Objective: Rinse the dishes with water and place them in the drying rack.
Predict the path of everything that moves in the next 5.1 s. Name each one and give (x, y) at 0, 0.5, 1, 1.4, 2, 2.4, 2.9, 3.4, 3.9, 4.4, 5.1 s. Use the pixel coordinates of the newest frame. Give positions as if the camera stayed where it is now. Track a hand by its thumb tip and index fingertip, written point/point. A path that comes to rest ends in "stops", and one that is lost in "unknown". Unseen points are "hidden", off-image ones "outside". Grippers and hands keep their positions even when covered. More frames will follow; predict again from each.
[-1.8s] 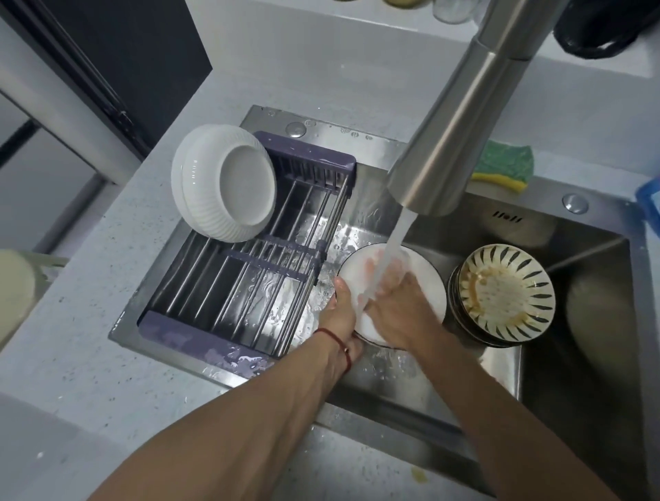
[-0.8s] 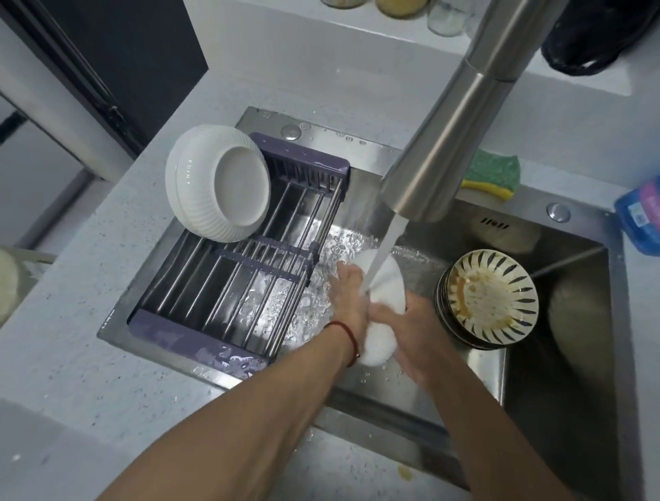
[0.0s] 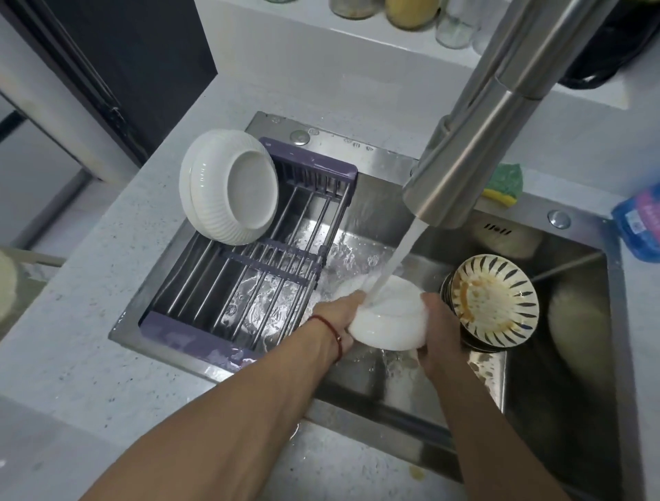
white ribbed bowl with dark rim: (384, 312) (378, 298) (379, 314) (376, 305) (390, 295) (385, 296) (390, 295) (398, 277) (338, 223) (263, 199) (254, 191)
left hand: (374, 296)/(360, 302) (396, 307)/(385, 290) (374, 303)/(360, 279) (362, 265)/(378, 292) (339, 269)/(357, 281) (333, 270)/(354, 285) (340, 264)/(359, 280) (389, 263)/(371, 245) (327, 190)/(302, 180) (276, 176)/(249, 152) (281, 246)/(287, 223)
right hand: (419, 300)/(410, 298) (364, 261)/(377, 265) (415, 286)/(403, 302) (362, 318)/(374, 312) (382, 320)/(384, 298) (378, 351)/(364, 331) (381, 353)/(373, 312) (389, 288)/(401, 268) (379, 241)/(360, 243) (391, 291)/(379, 290) (489, 335)/(499, 335)

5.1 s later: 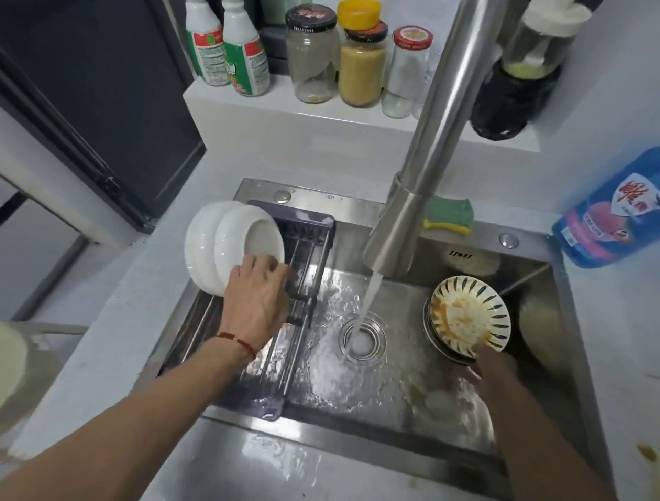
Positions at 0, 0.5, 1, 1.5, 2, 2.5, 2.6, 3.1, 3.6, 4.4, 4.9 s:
ribbed bowl with blue petal pattern: (470, 316) (475, 315) (421, 322) (368, 344) (374, 337) (371, 331) (371, 331) (360, 326) (368, 333) (362, 345) (371, 350)
left hand: (276, 295)/(279, 275) (342, 367)/(355, 364) (362, 346)/(368, 363) (323, 337)/(339, 345) (329, 335)/(348, 336) (326, 329)/(342, 329) (328, 334)/(345, 335) (324, 313)/(337, 324) (339, 319)/(336, 335) (365, 332)/(348, 325) (379, 340)/(354, 323)
right hand: (470, 350)/(480, 349) (482, 342)/(493, 341) (446, 358)/(444, 338) (372, 353)/(393, 321) (385, 353)/(387, 326) (377, 339)/(380, 322) (351, 332)/(352, 311) (383, 345)/(361, 330) (374, 335)/(366, 324) (341, 320)/(335, 312) (371, 306)/(370, 317)

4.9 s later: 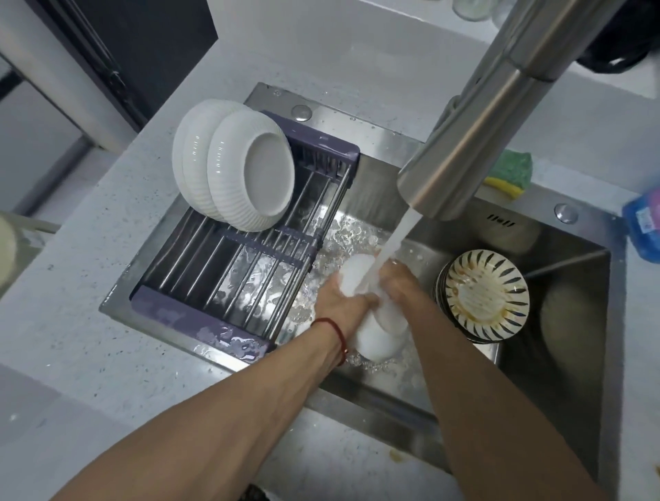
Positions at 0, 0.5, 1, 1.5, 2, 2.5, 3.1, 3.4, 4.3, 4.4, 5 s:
ribbed bowl with blue petal pattern: (372, 307) (372, 297) (384, 291) (376, 282) (367, 281) (374, 294) (373, 296) (380, 284) (364, 291) (364, 296) (367, 277)
left hand: (385, 298)/(360, 275) (373, 258)/(388, 285) (343, 272)/(359, 284) (334, 268)/(350, 284) (321, 260)/(326, 278) (328, 267)/(332, 283) (332, 270)/(345, 292) (370, 245)/(348, 259) (374, 269)/(356, 266) (375, 275)/(368, 271) (384, 295)/(373, 274)
right hand: (382, 261)/(378, 271) (367, 293)/(370, 284) (339, 291)/(337, 265) (338, 305)/(336, 283) (368, 340)/(351, 311) (387, 325)/(379, 291) (405, 333)/(370, 303) (371, 312)/(371, 294) (351, 252)/(354, 241) (346, 248)/(345, 251) (359, 246)/(357, 258)

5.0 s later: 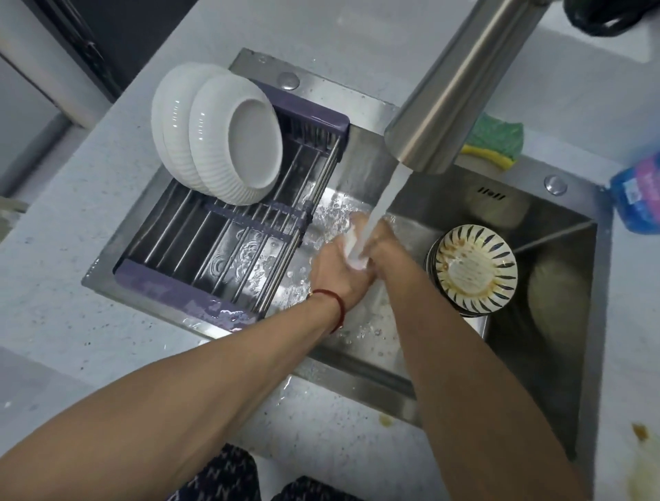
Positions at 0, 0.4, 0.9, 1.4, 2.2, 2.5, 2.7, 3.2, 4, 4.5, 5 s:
ribbed bowl with blue petal pattern: (357, 251) (369, 273) (359, 261) (369, 268) (372, 253) (385, 259) (368, 241) (256, 132) (249, 149) (257, 150) (257, 150)
left hand: (374, 268)/(363, 247) (358, 239)/(333, 240) (320, 232)/(332, 247) (325, 243)/(342, 257) (368, 211)/(365, 243) (372, 247)/(343, 255) (373, 221)/(337, 207) (257, 112)/(227, 78) (271, 139)/(240, 105) (299, 238)/(301, 230) (353, 305)/(365, 306)
right hand: (349, 221)/(347, 233) (408, 245)/(397, 256) (348, 276)/(358, 270) (375, 273)/(379, 244) (362, 283)/(366, 271) (401, 265)/(397, 251) (405, 246)/(388, 237) (378, 253)/(346, 254) (416, 285)/(396, 288) (461, 295)/(468, 293) (482, 293)/(491, 296)

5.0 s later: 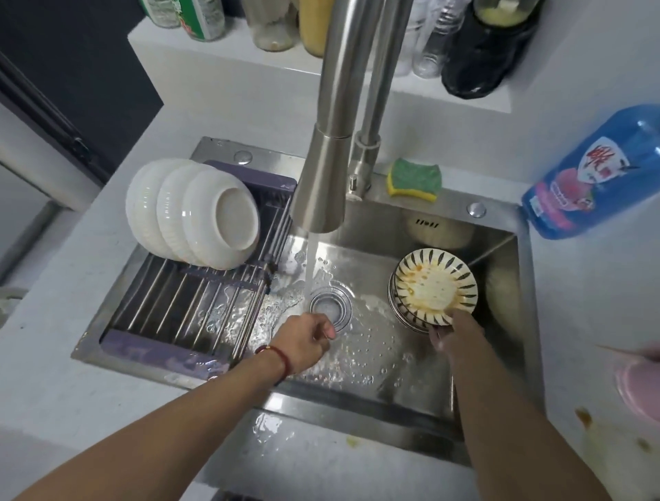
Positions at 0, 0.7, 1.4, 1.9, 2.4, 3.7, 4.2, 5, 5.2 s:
smooth bowl with blue petal pattern: (436, 286) (334, 318) (331, 303) (332, 298) (332, 298) (318, 299) (328, 307) (342, 296) (325, 288)
left hand: (320, 340)/(331, 339) (302, 305)/(310, 316) (298, 299)/(311, 302) (303, 291)/(315, 297) (298, 272)/(319, 297) (322, 313)/(315, 295) (316, 283)/(306, 277) (297, 292)/(315, 300) (282, 279)/(300, 284)
right hand: (437, 312)/(449, 313) (375, 334)/(373, 316) (340, 310)/(353, 290) (343, 302)/(349, 282) (356, 338)/(329, 308) (304, 262)/(305, 275) (358, 284)/(352, 297) (309, 302)/(317, 270) (315, 328)/(308, 316)

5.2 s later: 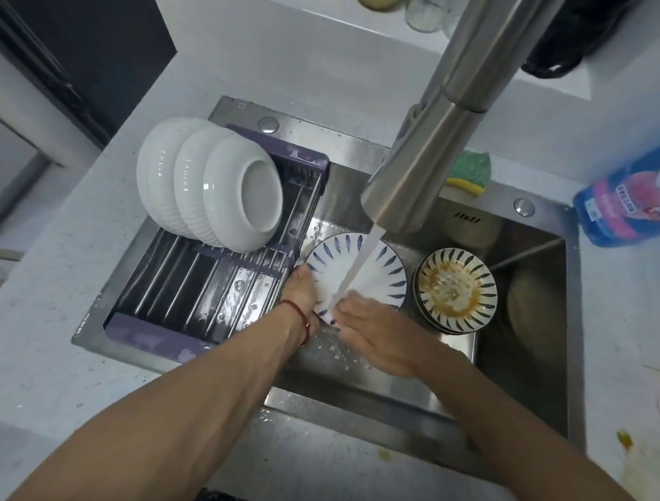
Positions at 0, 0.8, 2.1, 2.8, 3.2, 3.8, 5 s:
smooth bowl with blue petal pattern: (355, 280) (343, 290) (336, 289) (363, 291) (353, 296) (367, 285) (361, 281)
left hand: (303, 264)/(321, 272) (318, 257)/(326, 268) (348, 298)/(341, 280) (355, 266)/(355, 285) (313, 274)/(333, 292) (317, 264)/(349, 283) (346, 252)/(334, 255)
right hand: (343, 324)/(332, 308) (353, 316)/(347, 298) (318, 256)/(319, 260) (370, 275)/(369, 275) (347, 306)/(351, 282) (333, 284)/(341, 254) (358, 304)/(357, 295)

